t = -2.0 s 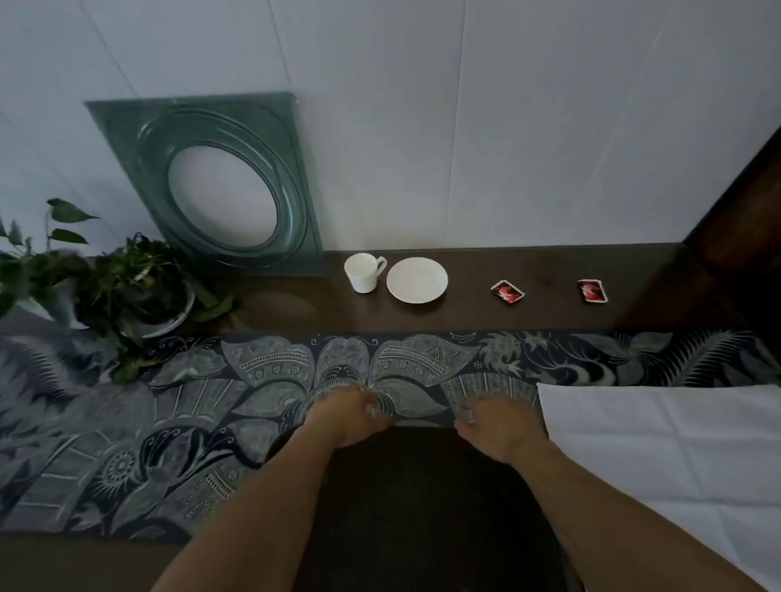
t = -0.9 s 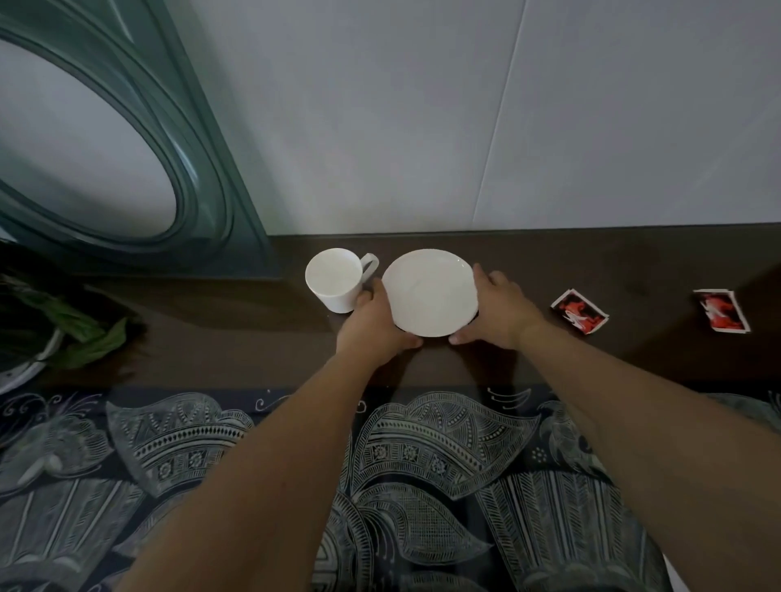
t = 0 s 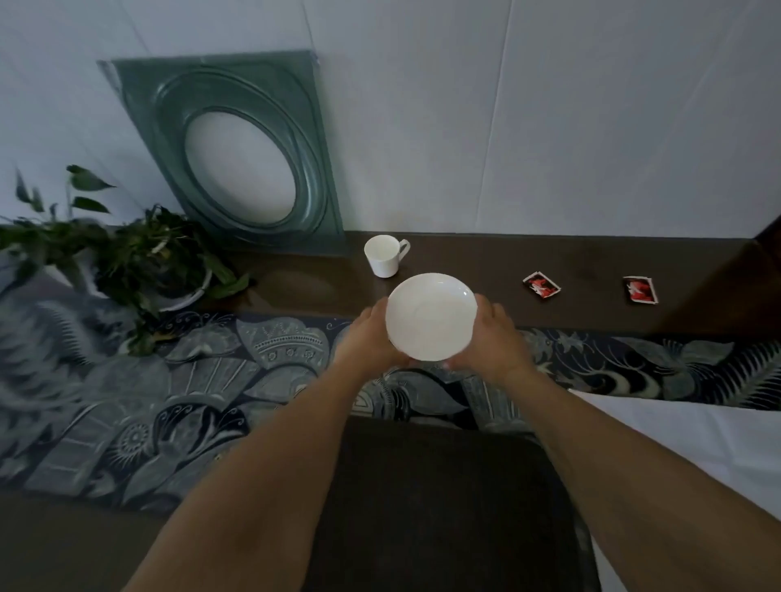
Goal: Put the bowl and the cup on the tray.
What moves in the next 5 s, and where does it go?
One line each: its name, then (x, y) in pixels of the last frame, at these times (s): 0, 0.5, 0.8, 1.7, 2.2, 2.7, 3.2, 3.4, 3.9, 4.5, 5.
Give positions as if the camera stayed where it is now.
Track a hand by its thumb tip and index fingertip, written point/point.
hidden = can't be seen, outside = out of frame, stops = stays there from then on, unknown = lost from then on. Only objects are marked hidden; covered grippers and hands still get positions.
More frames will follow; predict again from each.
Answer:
white saucer: (431, 317) (373, 411) (349, 469) (345, 502) stops
white cup with handle: (383, 255) (383, 255) (383, 255) (383, 255) (383, 255) (383, 255) (383, 255) (383, 255) (383, 255) (384, 263) (358, 307)
left hand: (418, 362)/(396, 304) (348, 466)/(329, 383) (322, 522)/(310, 434) (313, 555)/(304, 465) (286, 534)/(303, 461) (314, 419)/(322, 399) (338, 343)/(343, 331) (349, 310)/(349, 298) (375, 271)/(369, 234) (370, 281)/(376, 248) (336, 329)/(354, 287)
right hand: (443, 369)/(472, 300) (381, 478)/(418, 395) (356, 537)/(396, 455) (345, 573)/(386, 491) (400, 533)/(406, 475) (408, 405)/(410, 398) (413, 326)/(414, 319) (416, 295)/(416, 285) (409, 255)/(405, 230) (411, 254)/(408, 252) (387, 305)/(393, 304)

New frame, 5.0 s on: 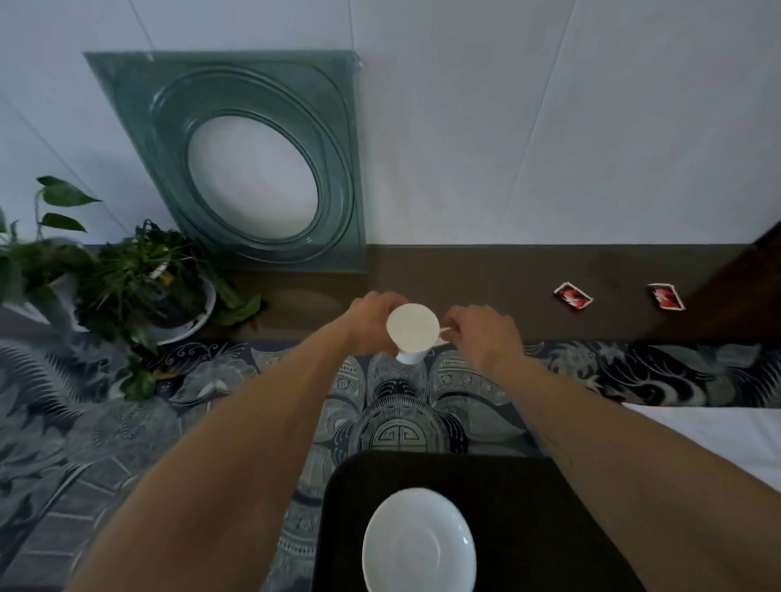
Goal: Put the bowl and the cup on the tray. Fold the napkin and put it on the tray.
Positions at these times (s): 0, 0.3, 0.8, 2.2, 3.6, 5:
white cup with handle: (414, 332) (413, 421) (419, 544) hidden (415, 550) (415, 550)
white cloth napkin: (726, 448) (726, 448) (726, 448) (726, 448) (726, 448) outside
left hand: (392, 358)/(403, 309) (393, 458)/(406, 395) (389, 584)/(409, 499) outside/(515, 577) outside outside
right hand: (445, 328)/(448, 326) (448, 423)/(449, 418) (454, 546)/(453, 535) outside outside outside

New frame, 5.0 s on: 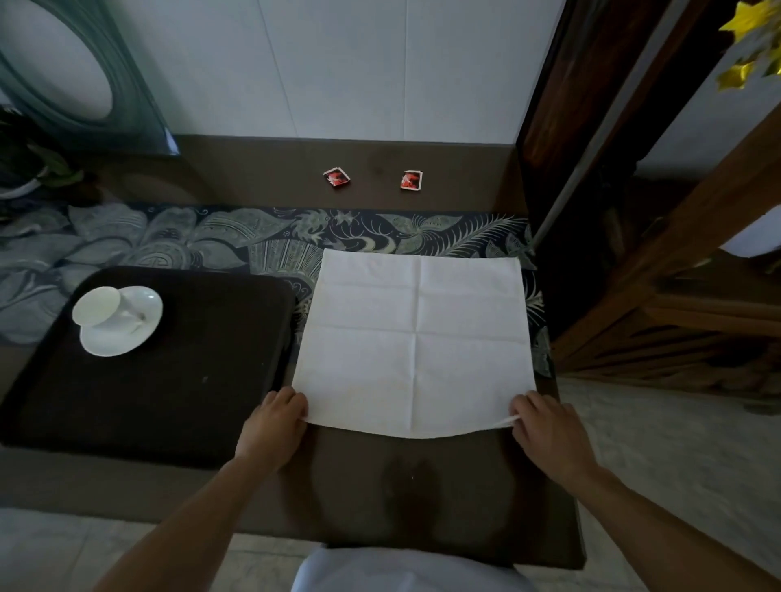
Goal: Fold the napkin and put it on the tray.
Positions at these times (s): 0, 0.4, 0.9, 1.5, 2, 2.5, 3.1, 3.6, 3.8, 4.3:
white cloth napkin: (415, 336) (416, 333) (418, 305) (420, 300) (418, 291) (418, 291) (418, 291) (418, 295) (417, 293) (422, 279)
left hand: (302, 416)/(306, 411) (293, 393)/(304, 385) (314, 276)/(319, 278) (327, 249)/(327, 255) (366, 269)/(359, 252) (383, 315)/(376, 288) (347, 305)/(320, 278) (332, 283)/(320, 289) (329, 267)/(325, 277) (361, 235)/(363, 242)
right hand: (521, 434)/(520, 428) (522, 383)/(518, 382) (519, 282)/(520, 282) (512, 258)/(517, 261) (453, 275)/(463, 262) (431, 315)/(453, 289) (482, 317)/(510, 297) (490, 338)/(515, 318) (489, 337)/(514, 314) (497, 335)/(520, 313)

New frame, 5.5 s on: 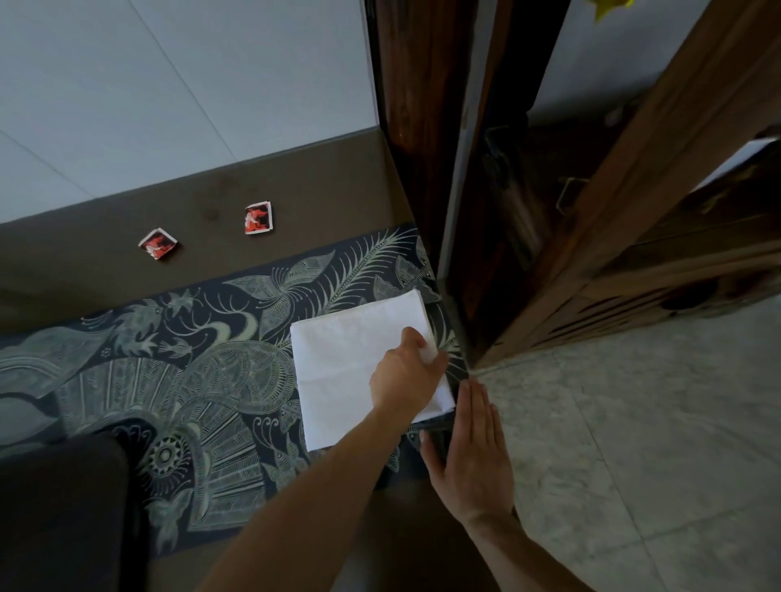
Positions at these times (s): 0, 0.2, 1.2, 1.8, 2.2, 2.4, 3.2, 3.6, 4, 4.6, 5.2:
white cloth napkin: (364, 369) (367, 367) (367, 367) (367, 367) (367, 367) (371, 369) (366, 392) (371, 404) (368, 405) (371, 397) (375, 399)
left hand: (437, 351)/(419, 347) (403, 384)/(397, 372) (356, 371)/(340, 334) (337, 382)/(312, 342) (320, 341)/(307, 308) (313, 334)/(308, 303) (302, 380)/(305, 365) (309, 446)/(313, 431) (323, 434)/(320, 424) (358, 395)/(343, 357) (342, 402)/(317, 370)
right hand: (424, 432)/(466, 387) (432, 431)/(460, 383) (371, 363)/(373, 325) (400, 358)/(409, 316) (394, 319)/(388, 282) (394, 316)/(387, 285) (411, 353)/(403, 337) (426, 419)/(412, 405) (408, 413)/(403, 393) (367, 397)/(369, 354) (409, 383)/(408, 348)

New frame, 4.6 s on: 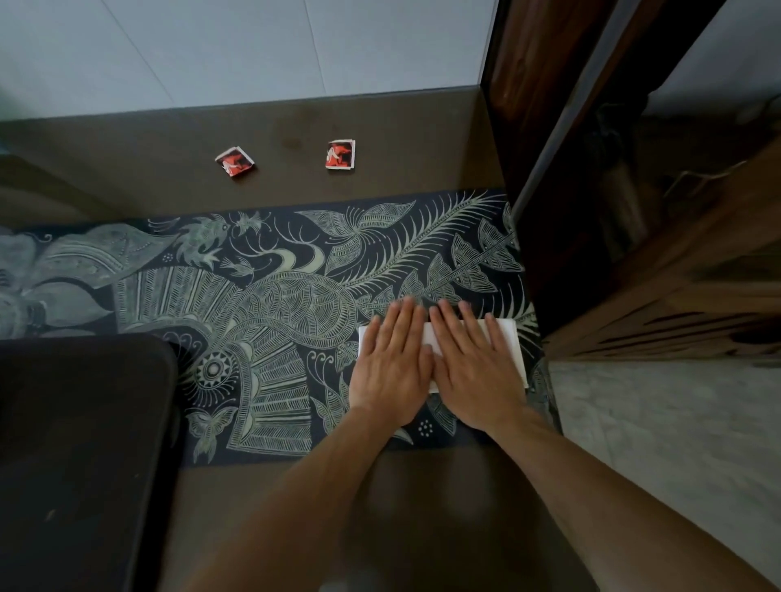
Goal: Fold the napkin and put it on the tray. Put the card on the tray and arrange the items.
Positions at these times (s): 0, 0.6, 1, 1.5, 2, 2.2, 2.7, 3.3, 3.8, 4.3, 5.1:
white cloth napkin: (436, 354) (440, 355) (441, 359) (388, 362) (175, 432) (77, 454) (62, 502) (130, 511) (141, 504) stops
left hand: (425, 347)/(413, 307) (405, 352)/(382, 315) (367, 357)/(367, 343) (268, 364)/(275, 361) outside outside outside outside outside (17, 520)/(44, 451) (226, 407)/(232, 366)
right hand: (433, 352)/(440, 310) (480, 347)/(483, 311) (507, 345)/(509, 334) (481, 349)/(491, 330) (212, 425)/(222, 406) (67, 465)/(75, 447) (31, 553)/(28, 507) (92, 545)/(122, 488) (105, 536)/(133, 487) (112, 502)/(148, 464) (337, 377)/(347, 368)

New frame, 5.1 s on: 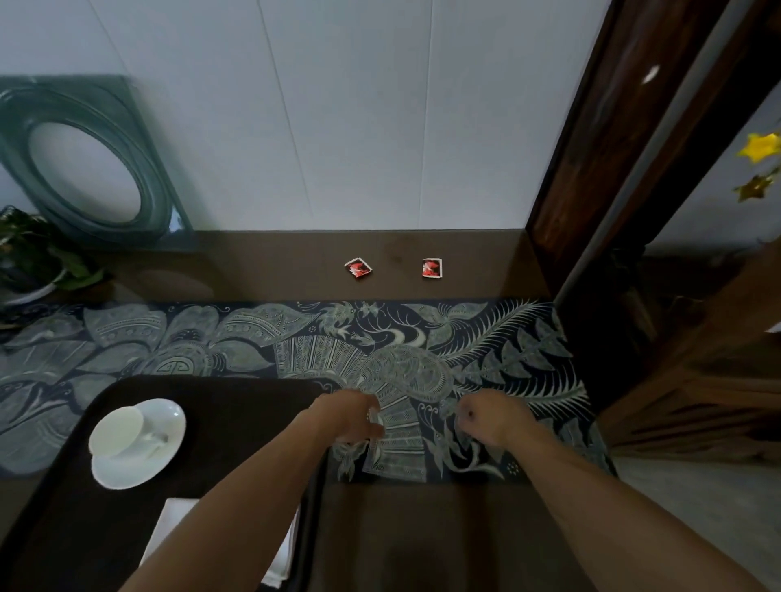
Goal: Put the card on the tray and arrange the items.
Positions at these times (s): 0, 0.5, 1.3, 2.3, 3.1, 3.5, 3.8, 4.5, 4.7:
small red and black card packet: (358, 269) (358, 269) (359, 268) (352, 285) (326, 397) (273, 423) (228, 436) (232, 441) (241, 438)
small red and black card packet: (432, 269) (432, 269) (431, 269) (442, 295) (419, 388) (361, 423) (294, 439) (252, 433) (258, 432)
left hand: (385, 429)/(378, 405) (365, 350)/(362, 340) (361, 273)/(346, 267) (346, 282)/(345, 279) (321, 398)/(320, 386) (267, 421)/(267, 409) (228, 429)/(231, 417) (234, 435)/(237, 419) (242, 430)/(241, 420)
right hand: (461, 413)/(461, 411) (446, 353)/(449, 358) (429, 271)/(431, 254) (442, 291)/(441, 286) (413, 383)/(414, 380) (355, 419)/(354, 413) (296, 438)/(288, 429) (252, 433)/(242, 421) (258, 428)/(253, 415)

